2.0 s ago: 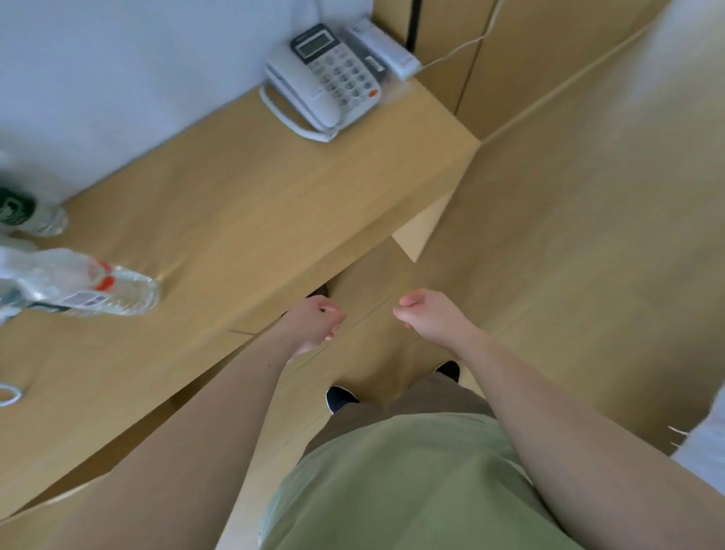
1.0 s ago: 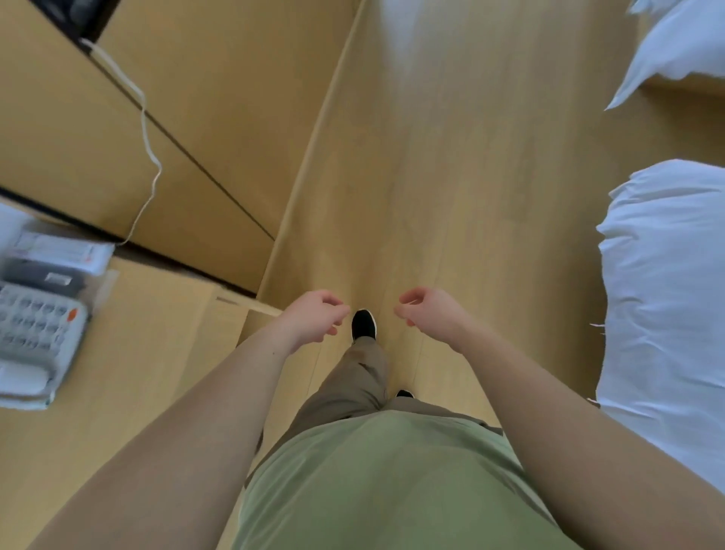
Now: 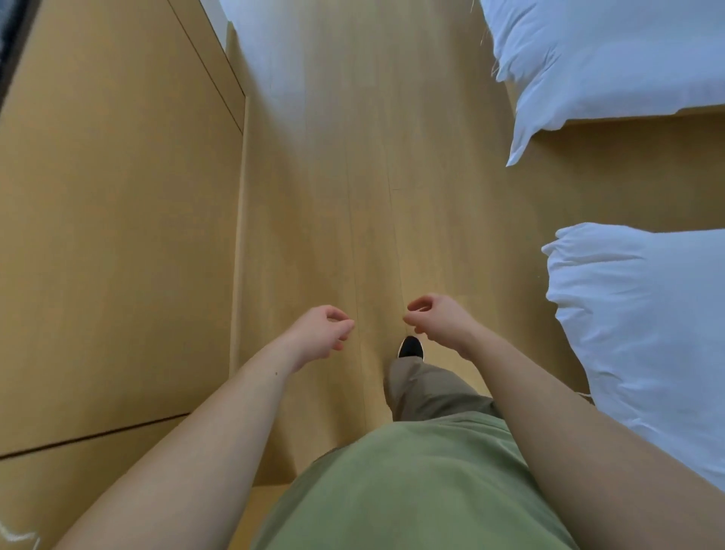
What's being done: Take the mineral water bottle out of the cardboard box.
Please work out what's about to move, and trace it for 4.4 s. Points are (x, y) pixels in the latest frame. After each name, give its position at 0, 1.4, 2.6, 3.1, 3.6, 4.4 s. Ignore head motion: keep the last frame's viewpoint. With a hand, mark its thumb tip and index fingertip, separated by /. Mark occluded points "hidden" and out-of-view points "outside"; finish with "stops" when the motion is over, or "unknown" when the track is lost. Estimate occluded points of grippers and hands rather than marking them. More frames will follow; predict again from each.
left hand: (352, 319)/(349, 321) (357, 32)/(358, 43) outside outside outside outside
right hand: (406, 314)/(407, 309) (388, 33)/(391, 41) outside outside outside outside

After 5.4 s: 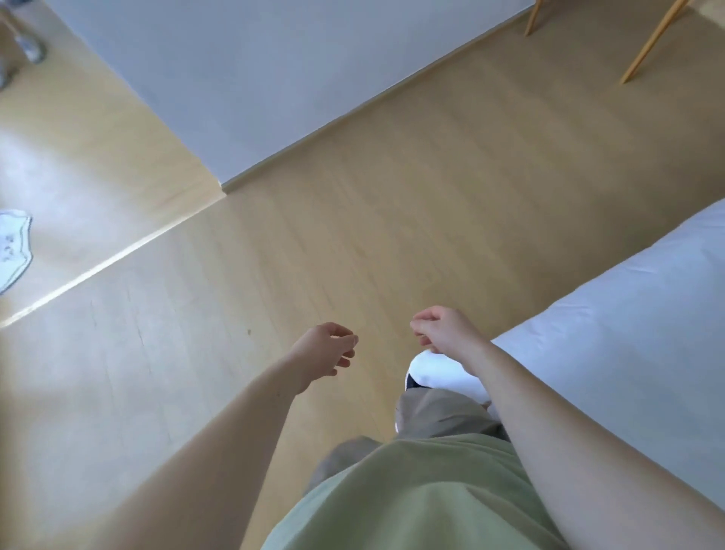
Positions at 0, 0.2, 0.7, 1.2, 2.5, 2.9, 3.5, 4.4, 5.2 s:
left hand: (355, 336)/(355, 339) (385, 267)/(385, 272) (404, 154)/(402, 164) (429, 52)/(427, 63) outside outside outside outside outside
right hand: (414, 325)/(412, 324) (435, 278)/(434, 282) (451, 177)/(453, 184) (469, 75)/(469, 83) outside outside outside outside outside

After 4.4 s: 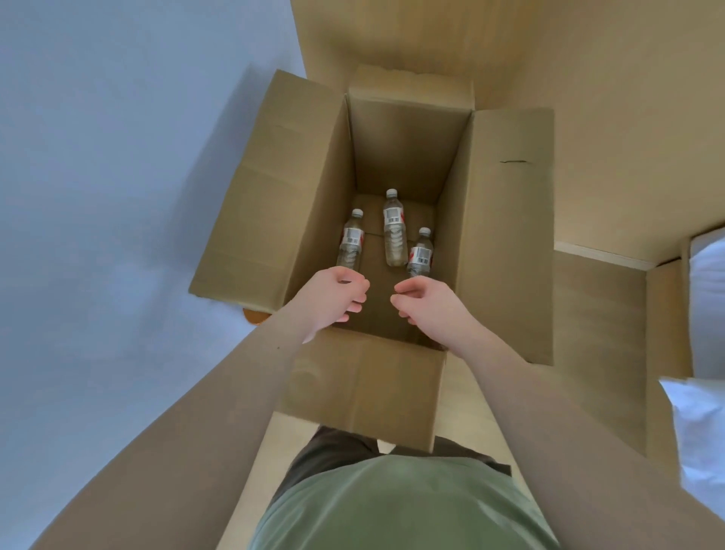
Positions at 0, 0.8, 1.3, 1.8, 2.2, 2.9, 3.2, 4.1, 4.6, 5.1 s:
clear water bottle with red and white label: (394, 230) (394, 230) (394, 230) (394, 223) (395, 226) (391, 229) (394, 226) (389, 229) (394, 243) (410, 256)
left hand: (366, 281)/(368, 283) (370, 232)/(371, 233) (366, 235)/(360, 233) (362, 239)/(351, 236) (360, 238)/(354, 240) (365, 221)/(364, 224) (364, 213)/(365, 215) (346, 215)/(347, 216) (353, 244)/(355, 249) (360, 255)/(362, 258)
right hand: (390, 294)/(392, 288) (386, 227)/(392, 227) (385, 227)/(399, 227) (381, 228)/(405, 226) (382, 238)/(405, 230) (376, 237)/(399, 231) (377, 233)/(399, 225) (366, 238)/(388, 223) (373, 260)/(395, 240) (386, 277)/(406, 256)

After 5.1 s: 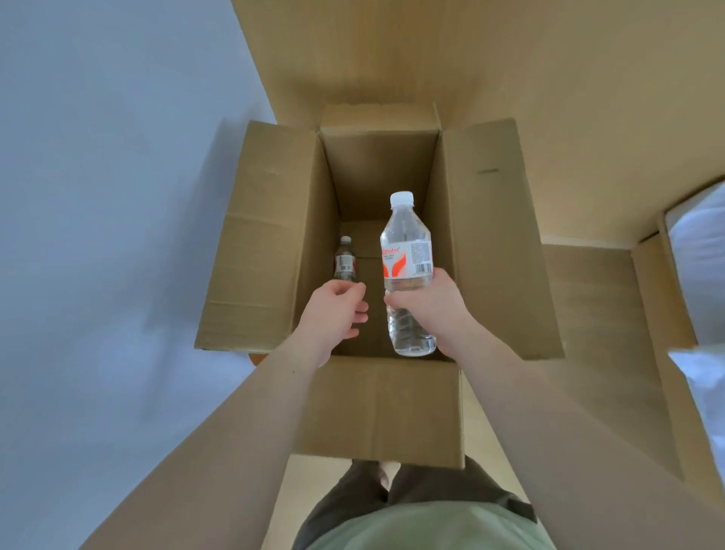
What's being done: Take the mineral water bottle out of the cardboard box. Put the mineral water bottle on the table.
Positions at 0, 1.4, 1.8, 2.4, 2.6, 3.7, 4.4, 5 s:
clear water bottle with red and white label: (408, 274) outside outside outside outside hidden hidden hidden
left hand: (359, 282)/(361, 284) outside outside outside outside outside unknown
right hand: (388, 298)/(404, 275) outside outside outside outside outside unknown

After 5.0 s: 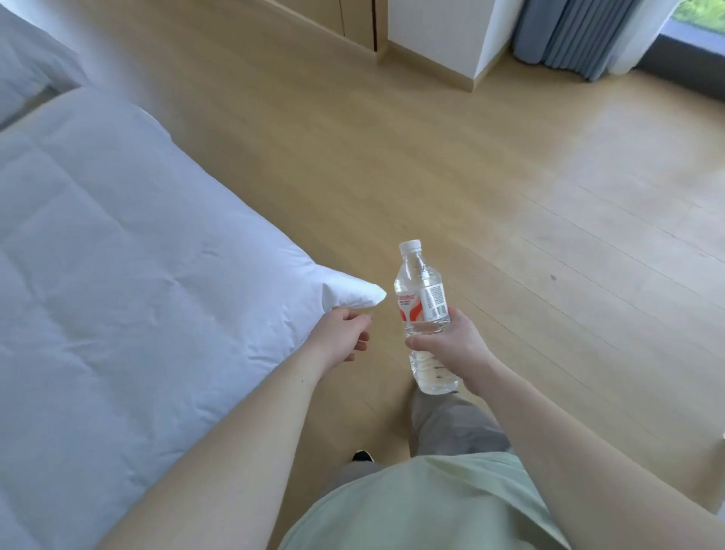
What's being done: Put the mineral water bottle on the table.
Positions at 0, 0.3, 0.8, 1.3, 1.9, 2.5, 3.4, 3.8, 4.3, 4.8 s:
clear water bottle with red and white label: (423, 316) (451, 245) (445, 163) (396, 84) (372, 3) outside outside outside outside outside
left hand: (368, 312)/(368, 318) (402, 246)/(401, 258) (390, 178)/(390, 191) (349, 106)/(352, 118) (340, 30)/(342, 44) outside/(305, 3) outside outside outside outside
right hand: (409, 343)/(422, 320) (439, 267)/(447, 247) (435, 183)/(445, 170) (389, 101)/(397, 93) (370, 14)/(372, 12) outside outside outside outside outside

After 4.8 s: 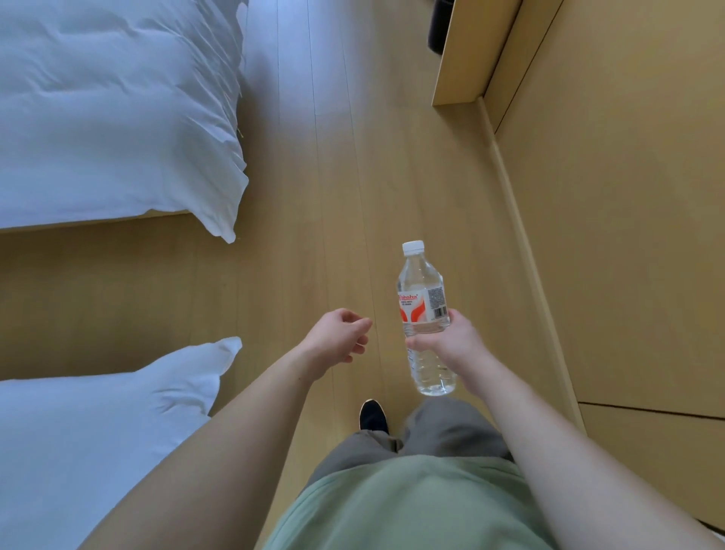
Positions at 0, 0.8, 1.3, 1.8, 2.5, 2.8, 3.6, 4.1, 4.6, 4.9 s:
clear water bottle with red and white label: (424, 318) (422, 128) (408, 64) outside outside outside outside outside outside outside
left hand: (368, 317)/(366, 323) (394, 128)/(389, 140) (375, 62)/(373, 75) outside/(346, 3) outside outside outside outside outside outside
right hand: (406, 343)/(419, 318) (411, 143)/(421, 135) (399, 75)/(409, 70) (373, 6)/(384, 6) outside outside outside outside outside outside

